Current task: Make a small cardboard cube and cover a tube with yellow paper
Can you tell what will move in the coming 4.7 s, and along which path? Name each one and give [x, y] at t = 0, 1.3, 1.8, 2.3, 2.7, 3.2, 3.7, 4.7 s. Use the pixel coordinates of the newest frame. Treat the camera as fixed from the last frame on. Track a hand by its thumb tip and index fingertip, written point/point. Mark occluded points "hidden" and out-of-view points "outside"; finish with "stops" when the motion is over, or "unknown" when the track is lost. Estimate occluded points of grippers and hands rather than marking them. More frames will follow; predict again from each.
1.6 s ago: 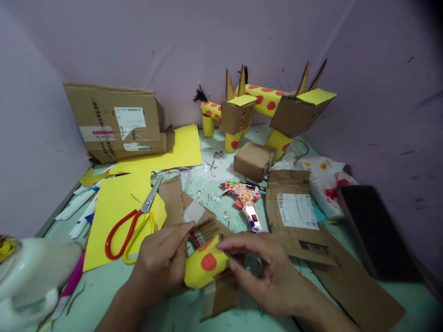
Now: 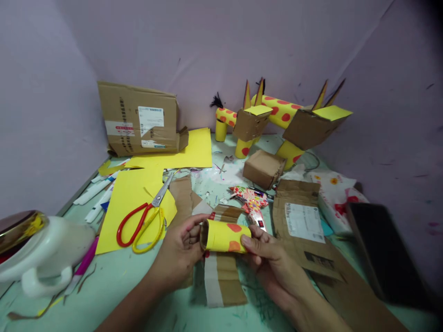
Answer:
short yellow tube with red dots: [226, 237] [223, 232] [241, 199] [218, 165] [220, 164] stops
creased cardboard strip with red-and-white tape: [224, 264] [224, 264] [198, 217] [203, 221] [199, 220] [201, 220] [199, 220] [196, 233]
left hand: [215, 242]/[211, 219] [205, 239]/[207, 236] [203, 239]/[211, 233] [205, 244]/[211, 240] [197, 237]/[205, 234] [195, 236]/[203, 233] [195, 236]/[203, 237] [199, 242]/[202, 236]
right hand: [241, 237]/[252, 238] [234, 242]/[242, 216] [249, 204]/[253, 185] [226, 166]/[213, 155] [244, 145]/[237, 145] [217, 161]/[222, 156] [228, 165]/[212, 157] [211, 231]/[216, 205]

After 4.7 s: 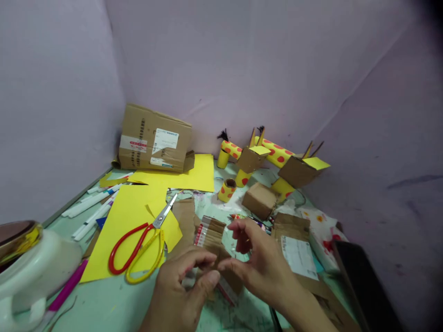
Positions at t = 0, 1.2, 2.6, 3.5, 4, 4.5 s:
short yellow tube with red dots: [227, 190] [227, 190] [206, 210] [208, 220] [209, 228] [209, 224]
right hand: [221, 260]/[228, 233] [263, 256]/[259, 279] [227, 208]/[227, 221] [221, 219]/[213, 217] [220, 224]/[212, 234] [221, 220]/[215, 231]

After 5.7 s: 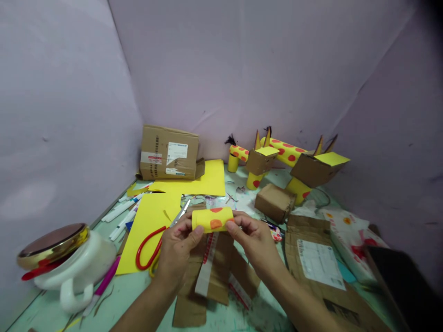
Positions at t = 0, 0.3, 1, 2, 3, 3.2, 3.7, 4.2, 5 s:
short yellow tube with red dots: [213, 219] [212, 219] [217, 224] [232, 194] stops
creased cardboard strip with red-and-white tape: [215, 262] [215, 262] [215, 262] [215, 262] [220, 259] [220, 257] [229, 261] [231, 263] [231, 257]
left hand: [205, 225]/[206, 227] [203, 222]/[203, 227] [205, 220]/[206, 226] [182, 226]/[186, 227] [214, 263]/[204, 282] [215, 264]/[205, 283] [224, 272]/[211, 293] [226, 273]/[213, 294] [233, 301]/[233, 297]
right hand: [227, 221]/[224, 231] [223, 224]/[220, 227] [222, 234]/[223, 208] [234, 189]/[237, 172] [246, 294]/[234, 296] [241, 305]/[230, 306] [231, 321]/[226, 301] unknown

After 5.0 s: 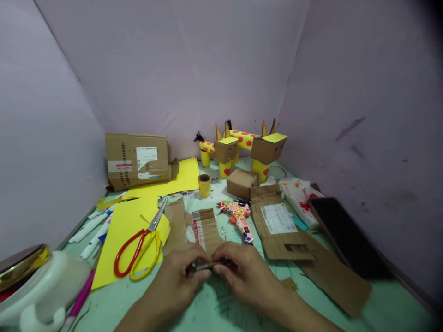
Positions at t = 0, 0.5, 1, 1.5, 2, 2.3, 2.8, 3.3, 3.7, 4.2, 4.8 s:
creased cardboard strip with red-and-white tape: [206, 238] [207, 233] [207, 235] [210, 241] [212, 240] [212, 236] [212, 247] [205, 241] [203, 256] [202, 255] [212, 268]
left hand: [209, 273]/[210, 270] [208, 267]/[212, 260] [208, 267]/[211, 260] [207, 268]/[210, 274] [205, 265]/[205, 273] [205, 264]/[206, 267] [210, 271]/[210, 262] unknown
right hand: [218, 267]/[211, 267] [215, 253]/[215, 256] [219, 252]/[218, 260] unknown

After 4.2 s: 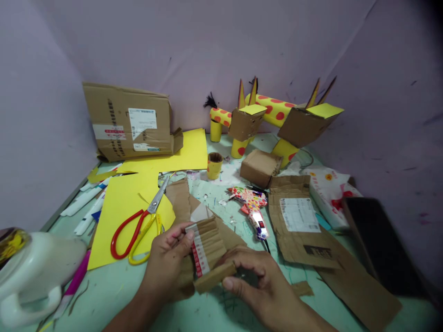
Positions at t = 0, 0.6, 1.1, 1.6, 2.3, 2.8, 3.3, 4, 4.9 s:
creased cardboard strip with red-and-white tape: [210, 254] [220, 269] [224, 274] [231, 269] [222, 249] [222, 244] [229, 258] [240, 277] [238, 188]
left hand: [201, 230]/[199, 225] [209, 249]/[220, 246] [214, 259]/[225, 254] [215, 287]/[241, 269] [215, 257]/[211, 272] [216, 257]/[215, 270] [216, 259]/[214, 277] [225, 266]/[222, 285] [227, 189]/[226, 199]
right hand: [221, 278]/[221, 286] [223, 263]/[224, 277] [229, 269]/[238, 281] [228, 254]/[243, 276] [234, 261]/[234, 283] [235, 271]/[223, 283] [217, 297]/[235, 222] [218, 290]/[226, 260] [229, 203]/[227, 170]

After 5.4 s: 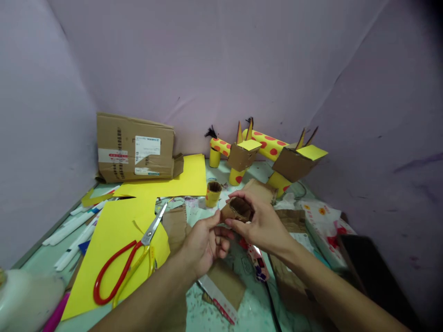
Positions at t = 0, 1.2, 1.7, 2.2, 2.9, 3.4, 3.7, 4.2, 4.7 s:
short yellow tube with red dots: [213, 194] [213, 194] [212, 192] outside outside outside [191, 237] [207, 182] [195, 207]
creased cardboard strip with red-and-white tape: [237, 212] [263, 281] [263, 280] [249, 330] outside outside outside [238, 325] outside
left hand: [220, 212]/[226, 222] [207, 205]/[195, 186] [217, 199]/[212, 188] outside/[192, 308] outside/[196, 324] outside [203, 247]/[193, 233] [205, 187]/[201, 182] [194, 195]/[189, 188]
right hand: [230, 219]/[229, 198] [253, 282]/[253, 246] [256, 287]/[254, 246] outside/[226, 278] outside/[221, 302] outside/[224, 298] outside/[230, 295] outside/[221, 291] outside/[223, 298]

